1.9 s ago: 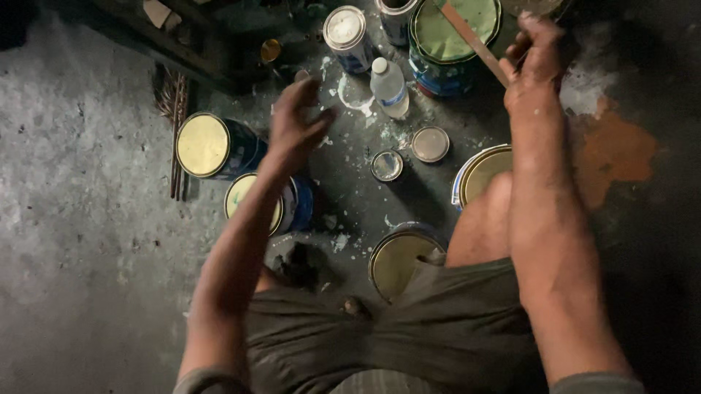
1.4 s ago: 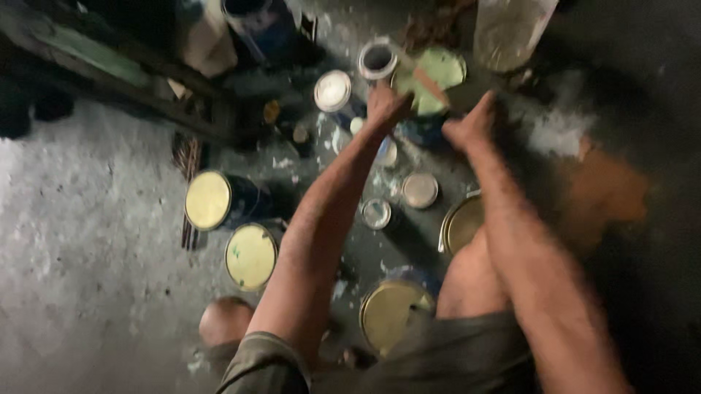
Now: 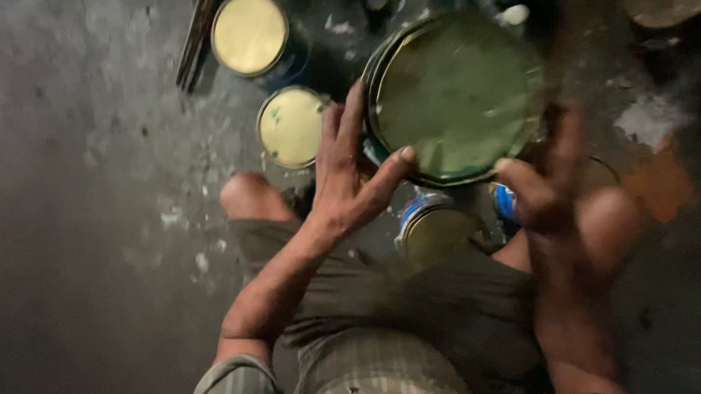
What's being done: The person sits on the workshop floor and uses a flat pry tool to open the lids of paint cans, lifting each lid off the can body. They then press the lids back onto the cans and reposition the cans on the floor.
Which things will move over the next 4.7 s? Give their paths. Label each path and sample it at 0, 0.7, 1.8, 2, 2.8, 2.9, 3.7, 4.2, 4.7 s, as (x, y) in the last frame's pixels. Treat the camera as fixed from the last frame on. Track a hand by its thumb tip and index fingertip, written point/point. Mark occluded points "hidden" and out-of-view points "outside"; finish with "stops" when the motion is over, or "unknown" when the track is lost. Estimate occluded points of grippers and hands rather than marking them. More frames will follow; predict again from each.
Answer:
green paint can: (447, 107) (402, 161) (384, 173) (382, 172) (372, 162) stops
green-stained can lid: (458, 96) (410, 166) (387, 175) stops
flat metal scraper: hidden (466, 161) (451, 121) (428, 119) (414, 145) (402, 143) (395, 131) (401, 143) (406, 139)
wooden stirring stick: (554, 55) (438, 102) (429, 96) stops
left hand: (406, 153)/(358, 83) (394, 206)/(355, 166) (378, 175)/(346, 154) (380, 176)/(346, 155) (380, 186)/(343, 164) (380, 187)/(345, 166) (380, 186)/(346, 165) (380, 186)/(347, 166) (384, 175)/(350, 159)
right hand: (511, 164)/(537, 103) (453, 182)/(463, 148) (436, 144)/(460, 113) (421, 136)/(445, 119) (389, 128)/(421, 142) (380, 131)/(417, 135) (386, 125)/(420, 129) (384, 130)/(416, 135) (387, 121)/(421, 136)

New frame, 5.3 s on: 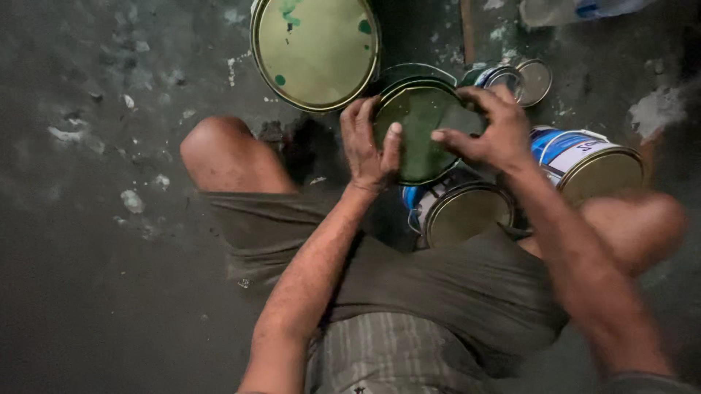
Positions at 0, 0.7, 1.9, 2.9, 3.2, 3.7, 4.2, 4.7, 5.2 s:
green paint can: (418, 123) (415, 123) (415, 123) (415, 123) (419, 124) (401, 121) stops
green-stained can lid: (421, 134) (365, 201) (411, 176) (403, 110) (408, 113) (391, 123) stops
flat metal scraper: (464, 120) hidden hidden (440, 83) (444, 66) (448, 89) (476, 87) (480, 109) (480, 107)
left hand: (396, 124)/(373, 98) (317, 154)/(337, 138) (350, 143)/(357, 134) (376, 98)/(359, 65) (412, 90)/(413, 43) (413, 105)/(415, 64) (431, 92)/(417, 61) (446, 95)/(440, 78) (448, 91)/(447, 68)
right hand: (445, 126)/(467, 95) (367, 263)/(387, 208) (434, 204)/(460, 159) (405, 92)/(475, 47) (417, 65)/(482, 30) (426, 83)/(474, 70) (464, 68)/(499, 58) (481, 86)/(489, 77) (488, 79)/(485, 73)

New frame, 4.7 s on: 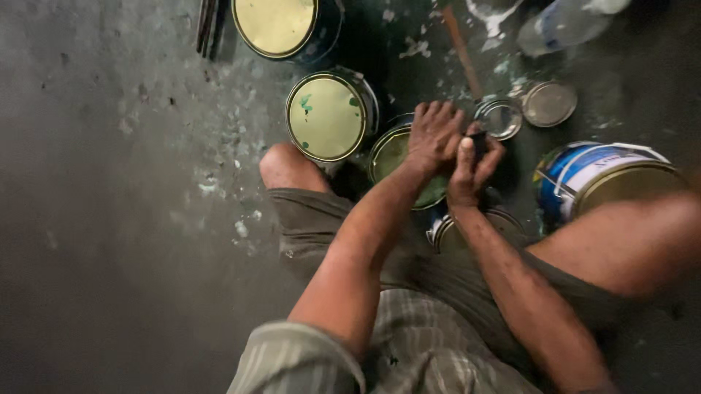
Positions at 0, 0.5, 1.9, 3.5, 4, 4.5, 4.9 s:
green paint can: (407, 164) (408, 164) (414, 166) (437, 145) (415, 39) (403, 79) (403, 79)
green-stained can lid: (409, 167) (408, 172) (412, 175) (431, 155) (402, 55) hidden hidden
flat metal scraper: (478, 146) (473, 144) (467, 154) (482, 114) (497, 127) (520, 146) (541, 257)
blue paint can with dented gold lid: (469, 232) (469, 232) (469, 232) (469, 232) (469, 232) (469, 232) (479, 246)
left hand: (466, 130)/(460, 116) (463, 128)/(460, 109) (431, 109)/(417, 95) (440, 197)/(396, 155) (417, 57)/(370, 52) (441, 172)/(417, 119) (433, 268)/(457, 201)
right hand: (470, 128)/(485, 116) (468, 123)/(476, 115) (456, 134)/(471, 127) (468, 106)/(478, 97) unknown

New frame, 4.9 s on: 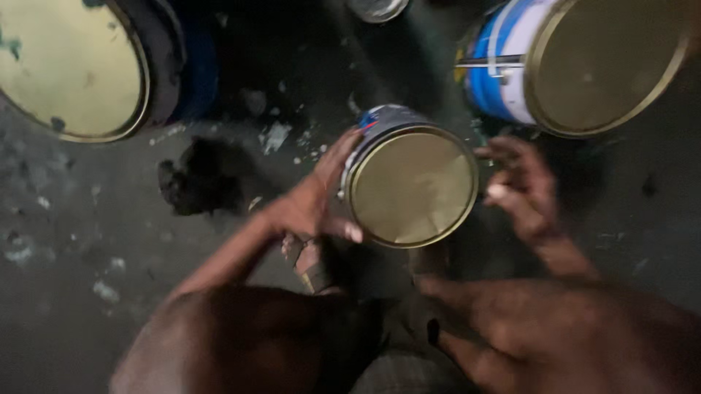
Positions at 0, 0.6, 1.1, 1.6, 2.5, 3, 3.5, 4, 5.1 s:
flat metal scraper: (495, 166) (447, 175) (458, 158) (454, 149) (446, 163) (585, 200) (681, 43) (682, 17) (631, 42)
blue and white paint can with white handle: (570, 60) (570, 60) (570, 60) (570, 60) (570, 60) (570, 60) (571, 61) (549, 76) (567, 72)
smooth gold can lid: (608, 57) (608, 57) (608, 57) (608, 57) (608, 57) (608, 57) (591, 59) (563, 76) (573, 85)
blue paint can with dented gold lid: (410, 180) (366, 180) (355, 186) (361, 186) stops
left hand: (358, 238)/(358, 126) (335, 259)/(286, 145) (332, 198)/(308, 139) (326, 184)/(307, 146) (317, 174)/(310, 143) (380, 156)/(374, 113) (581, 22)/outside (526, 46)/outside (554, 83)/(543, 2)
right hand: (496, 191)/(496, 137) (445, 189)/(426, 147) (467, 157)/(469, 146) (459, 151)/(471, 127) (426, 210)/(451, 95) (601, 201)/(555, 176) (683, 54)/outside (683, 30)/outside (624, 63)/(639, 54)

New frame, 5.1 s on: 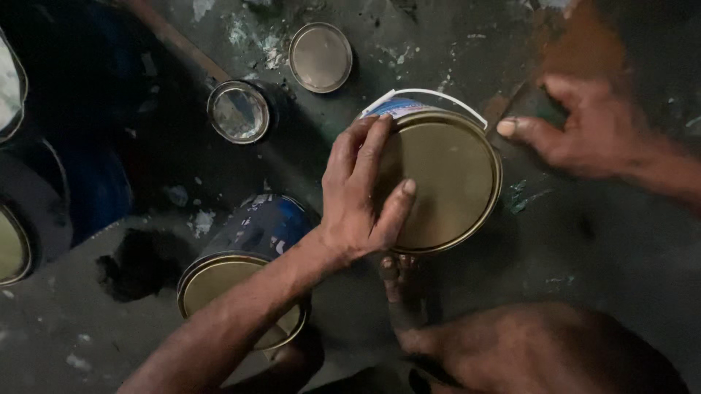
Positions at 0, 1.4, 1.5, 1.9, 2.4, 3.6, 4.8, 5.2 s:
flat metal scraper: (520, 107) (488, 195) (489, 197) (468, 226) (464, 244) (420, 299) hidden hidden
blue and white paint can with white handle: (425, 170) (423, 172) (418, 169) (403, 144) (391, 188) (412, 195) stops
smooth gold can lid: (432, 182) (428, 175) (421, 170) (409, 141) (394, 186) (358, 183) (271, 225) (376, 229)
left hand: (408, 186)/(381, 118) (391, 173)/(373, 113) (385, 164)/(369, 103) (363, 130)/(349, 74) (352, 176)/(329, 135) (363, 270)/(345, 176) (301, 335)/(257, 295) (387, 295)/(378, 288)
right hand: (514, 130)/(533, 116) (499, 167)/(478, 167) (493, 174)/(482, 177) (463, 200)/(471, 198) (451, 211)/(461, 206) (421, 309)/(427, 286) (455, 274)/(462, 263) (460, 268)/(466, 250)

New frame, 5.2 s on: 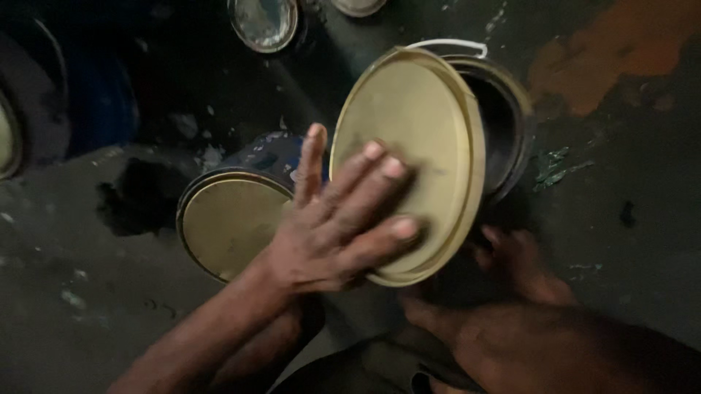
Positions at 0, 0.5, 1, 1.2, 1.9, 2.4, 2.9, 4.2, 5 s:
flat metal scraper: hidden hidden hidden hidden hidden hidden (586, 348) (395, 235) (354, 219)
blue and white paint can with white handle: (466, 126) (434, 130) (437, 111) (447, 102) (463, 115) (464, 133) (441, 157) stops
smooth gold can lid: (407, 164) (433, 137) (457, 117) (468, 105) (496, 128) (484, 146) (462, 171) stops
blue paint can with dented gold lid: (245, 217) (245, 217) (245, 217) (245, 217) (245, 217) (245, 217) (264, 235) (235, 253) (254, 247)
left hand: (410, 240)/(411, 214) (422, 224)/(468, 165) (471, 223)/(504, 127) (483, 199)/(530, 106) (550, 209)/(620, 103) (528, 222)/(589, 122) (290, 192)/(283, 125) (273, 219)/(260, 169) (265, 239)/(252, 172)
right hand: (474, 249)/(483, 231) (461, 239)/(474, 230) (461, 224)/(472, 208) (466, 222)/(476, 205) (467, 261)/(483, 248) (547, 256)/(576, 240) (541, 339)/(555, 323) (384, 226)/(404, 222) (334, 216)/(367, 207)

